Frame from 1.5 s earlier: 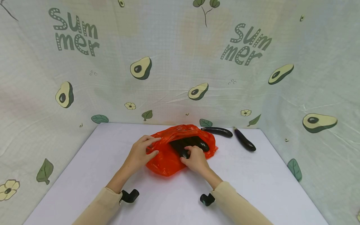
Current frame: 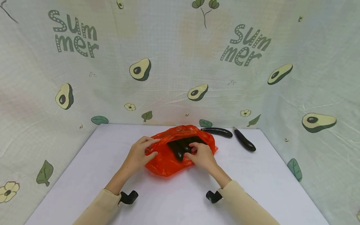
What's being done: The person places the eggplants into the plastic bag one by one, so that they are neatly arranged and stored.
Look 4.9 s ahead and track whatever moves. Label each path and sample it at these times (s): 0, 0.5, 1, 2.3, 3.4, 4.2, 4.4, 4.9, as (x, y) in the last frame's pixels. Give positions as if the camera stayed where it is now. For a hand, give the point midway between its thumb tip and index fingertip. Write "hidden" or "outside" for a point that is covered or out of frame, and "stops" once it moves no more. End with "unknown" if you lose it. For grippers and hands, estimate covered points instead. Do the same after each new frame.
plump purple eggplant with pale stem: (245, 141) (245, 141) (245, 141) (244, 140) (245, 140) (232, 143) (226, 146) (215, 151)
right hand: (188, 151) (225, 144) (248, 143) (251, 145) (253, 146) (242, 150) (237, 153) (225, 158)

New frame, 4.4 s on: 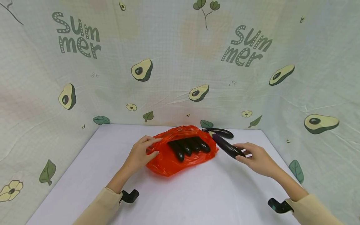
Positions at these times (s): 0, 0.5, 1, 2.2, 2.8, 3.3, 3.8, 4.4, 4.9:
plump purple eggplant with pale stem: (227, 146) (216, 151) (200, 155) (178, 154) (174, 154) (172, 153) stops
right hand: (237, 154) (226, 159) (210, 163) (183, 161) (178, 161) (176, 160) (173, 158) (181, 154) (211, 143)

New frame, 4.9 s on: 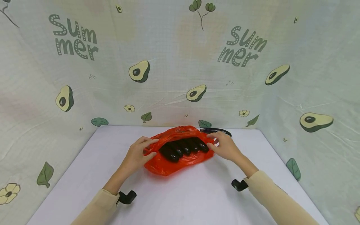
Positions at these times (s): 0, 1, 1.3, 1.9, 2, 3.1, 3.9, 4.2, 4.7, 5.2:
slender curved dark eggplant: (217, 130) (217, 130) (217, 132) (217, 132) (217, 132) (221, 138) (230, 136) (227, 140) (207, 157) (184, 158)
right hand: (209, 142) (228, 133) (228, 134) (227, 135) (227, 135) (231, 143) (240, 144) (238, 148) (218, 164) (194, 164)

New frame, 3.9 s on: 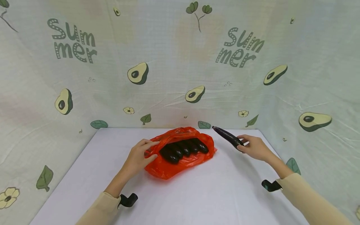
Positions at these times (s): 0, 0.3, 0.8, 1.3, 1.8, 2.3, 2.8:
slender curved dark eggplant: (229, 137) (226, 141) (206, 158) (184, 159) (170, 158) (165, 160) (163, 161)
right hand: (239, 144) (238, 149) (218, 165) (194, 166) (176, 163) (169, 165) (165, 166)

